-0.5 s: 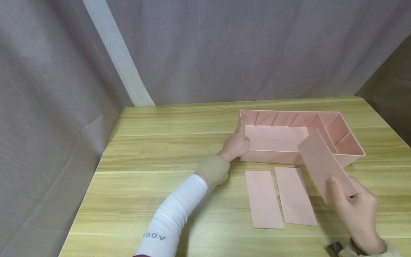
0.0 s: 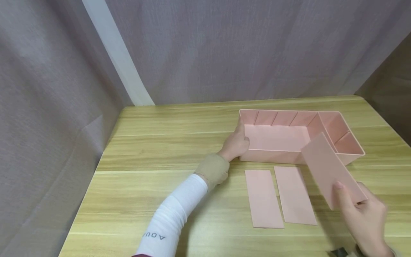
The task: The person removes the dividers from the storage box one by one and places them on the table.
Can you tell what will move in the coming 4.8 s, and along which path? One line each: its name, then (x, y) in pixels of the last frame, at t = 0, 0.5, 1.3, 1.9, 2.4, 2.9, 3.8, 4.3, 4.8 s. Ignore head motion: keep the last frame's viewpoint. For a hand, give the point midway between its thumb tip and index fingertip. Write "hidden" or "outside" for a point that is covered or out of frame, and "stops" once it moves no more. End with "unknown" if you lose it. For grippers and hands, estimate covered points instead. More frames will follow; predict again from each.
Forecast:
pink plastic divider: (332, 169) (334, 173) (329, 179) (333, 183) (335, 186) (333, 188) (331, 191) (328, 191) (327, 192)
right hand: (347, 186) (349, 191) (342, 194) (344, 198) (347, 200) (346, 201) (346, 201) (343, 201) (342, 201)

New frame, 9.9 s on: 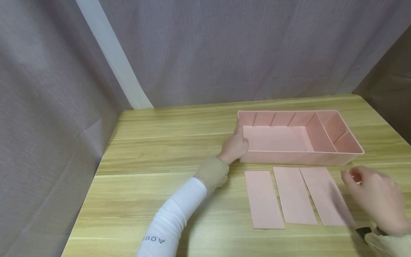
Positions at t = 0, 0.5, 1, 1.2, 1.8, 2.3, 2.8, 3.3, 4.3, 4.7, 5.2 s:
right hand: (351, 173) (351, 166) (351, 158) (351, 156) (348, 149) (345, 146) (341, 143) (335, 143) (333, 145) (335, 146) (337, 145)

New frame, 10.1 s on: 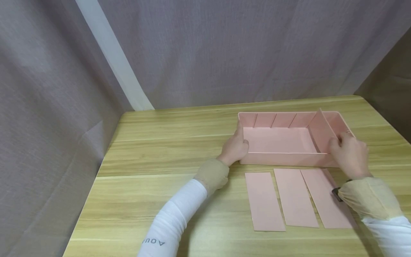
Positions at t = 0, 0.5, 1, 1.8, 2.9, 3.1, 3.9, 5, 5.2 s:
pink plastic divider: (324, 133) (325, 133) (326, 132) (327, 131) (328, 130) (329, 130) (331, 128) (333, 126) (333, 126)
right hand: (344, 143) (344, 141) (343, 139) (344, 138) (347, 135) (347, 135) (350, 131) stops

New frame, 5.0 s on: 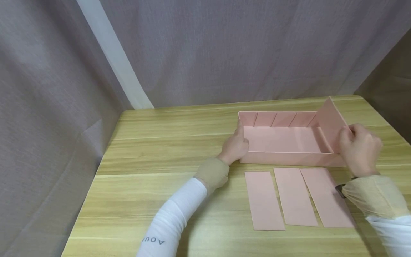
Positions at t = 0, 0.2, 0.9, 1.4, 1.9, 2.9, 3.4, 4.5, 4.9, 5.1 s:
pink plastic divider: (333, 126) (334, 125) (338, 122) (339, 123) (345, 129) (352, 134) (357, 140) (365, 155) (370, 160) (371, 165)
right hand: (353, 129) (353, 129) (358, 128) (360, 129) (367, 134) (378, 145) (385, 153) (394, 169) (404, 174) (406, 178)

